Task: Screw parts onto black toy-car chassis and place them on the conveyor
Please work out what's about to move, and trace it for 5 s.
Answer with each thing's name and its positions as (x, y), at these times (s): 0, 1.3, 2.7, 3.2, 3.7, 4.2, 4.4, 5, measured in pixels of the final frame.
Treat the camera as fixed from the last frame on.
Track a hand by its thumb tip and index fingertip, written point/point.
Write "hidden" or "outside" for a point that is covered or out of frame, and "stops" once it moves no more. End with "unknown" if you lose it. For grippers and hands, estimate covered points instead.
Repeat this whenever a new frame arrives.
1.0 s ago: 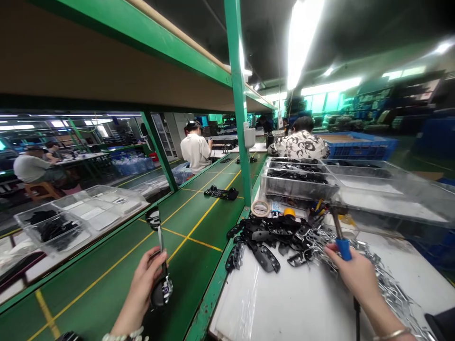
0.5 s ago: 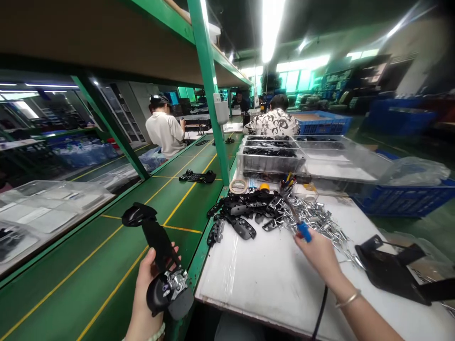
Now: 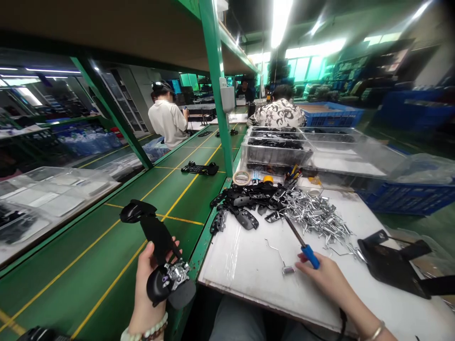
black toy-car chassis: (161, 251) (228, 240) (221, 233) (193, 246) (190, 242) (187, 247) (190, 247) (206, 242)
blue-handled soldering iron: (307, 252) (263, 255) (251, 245) (237, 248) (271, 220) (301, 229) (316, 249) (307, 241)
silver toy exhaust pipe: (282, 263) (240, 260) (228, 247) (207, 263) (199, 263) (198, 268) (200, 269) (221, 261)
small black plastic cover: hidden hidden hidden hidden hidden (280, 249) (291, 259) (283, 244)
left hand: (155, 243)/(167, 236) (214, 224)/(229, 228) (210, 223)/(225, 227) (179, 236)/(197, 223) (172, 237)/(191, 217) (167, 239)/(186, 219) (171, 238)/(191, 219) (191, 230)/(208, 228)
right hand: (299, 262)/(300, 260) (248, 271)/(244, 263) (236, 260)/(238, 256) (220, 257)/(220, 259) (267, 221)/(271, 222) (288, 232)/(293, 238) (302, 250)/(308, 255) (289, 252)/(282, 246)

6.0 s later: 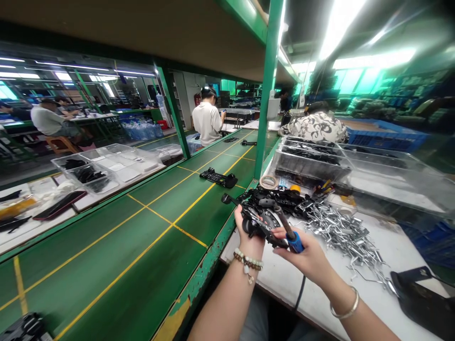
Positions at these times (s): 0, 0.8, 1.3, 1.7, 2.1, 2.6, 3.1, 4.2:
black toy-car chassis: (252, 221) (269, 263) (252, 261) (255, 248) stops
blue-handled soldering iron: (294, 241) (315, 229) (326, 234) (310, 258) (309, 258) (316, 258) (311, 257) (309, 260)
small black plastic cover: (274, 239) (290, 239) (276, 227) (274, 216) stops
left hand: (240, 204)/(255, 212) (289, 253)/(291, 231) (274, 237)/(274, 220) (272, 233)/(274, 214) (275, 233)/(275, 213) (272, 226)/(272, 206) (274, 227)/(273, 208) (271, 230)/(269, 210)
right hand: (276, 250)/(275, 238) (298, 242)/(301, 241) (319, 242)/(318, 245) (314, 269)/(311, 265) (312, 271)/(310, 264) (319, 270)/(317, 257) (315, 269)/(313, 257) (312, 272)/(309, 262)

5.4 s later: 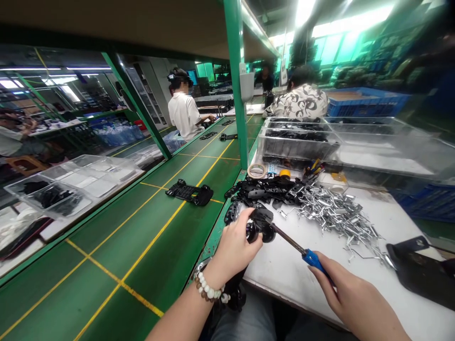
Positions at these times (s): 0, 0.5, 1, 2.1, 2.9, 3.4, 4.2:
black toy-car chassis: (245, 254) (246, 255) (244, 260) (242, 265) (249, 267) (239, 261) (238, 263)
blue-handled soldering iron: (309, 257) (317, 254) (312, 254) (327, 252) (379, 244) (328, 242) (326, 241)
left hand: (259, 234)/(256, 212) (258, 232)/(255, 210) (259, 234)/(256, 211) (258, 230)/(255, 208) (259, 224)/(254, 208) (254, 224)/(248, 205) (252, 220)/(247, 205)
right hand: (315, 271)/(311, 256) (321, 269)/(319, 256) (317, 268)/(317, 252) (334, 266)/(331, 252) (366, 237)/(362, 251) (327, 250)/(334, 251) (328, 252)/(333, 250)

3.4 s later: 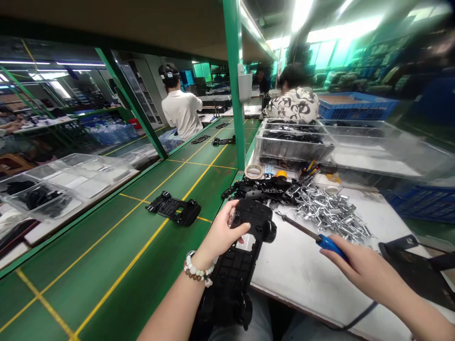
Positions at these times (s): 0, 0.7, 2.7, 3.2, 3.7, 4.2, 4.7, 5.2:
black toy-car chassis: (237, 263) (236, 265) (251, 243) (255, 225) (255, 225) (249, 225) (249, 225) (258, 222)
blue-handled soldering iron: (324, 242) (322, 241) (341, 260) (309, 255) (313, 257) (307, 256) (307, 257) (335, 257)
left hand: (251, 225)/(246, 206) (249, 221)/(244, 206) (241, 253)/(229, 229) (254, 223)/(247, 199) (256, 224)/(249, 200) (248, 220)/(239, 196) (249, 222)/(241, 199) (217, 209)/(206, 203)
right hand: (323, 250)/(329, 251) (324, 252)/(329, 250) (335, 269)/(331, 266) (318, 273)/(313, 257) (321, 275)/(317, 259) (316, 279)/(315, 256) (313, 277)/(315, 254) (310, 254)/(310, 251)

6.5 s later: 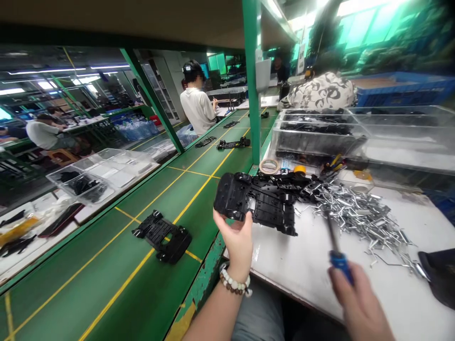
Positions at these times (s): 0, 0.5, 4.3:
black toy-car chassis: (256, 202) (253, 203) (142, 254)
black toy-car chassis: (161, 236) (161, 236) (243, 229)
blue-handled soldering iron: (338, 261) (285, 266) (365, 256)
left hand: (250, 212)/(218, 201) (252, 214)/(221, 204) (231, 208)/(240, 206)
right hand: (332, 268)/(329, 264) (286, 275)/(284, 276) (330, 273)/(326, 259)

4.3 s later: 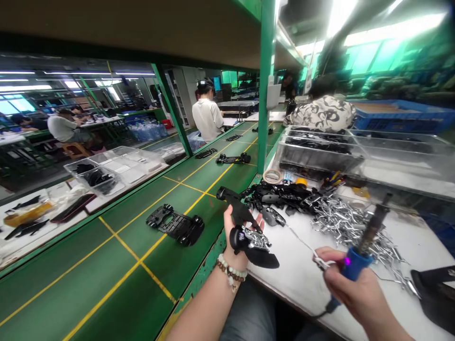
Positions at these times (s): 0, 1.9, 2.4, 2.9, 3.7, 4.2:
black toy-car chassis: (247, 227) hidden (266, 226) (282, 219) (296, 257) (294, 246)
blue-handled soldering iron: (356, 260) (303, 246) (306, 245) (338, 251) (365, 232) (355, 207)
silver toy exhaust pipe: (315, 256) (275, 239) (276, 237) (296, 230) hidden hidden
right hand: (324, 274)/(321, 262) (282, 252)/(278, 250) (287, 249)/(283, 247) (307, 245)/(311, 240) (333, 246)/(347, 243) (331, 223)/(346, 220)

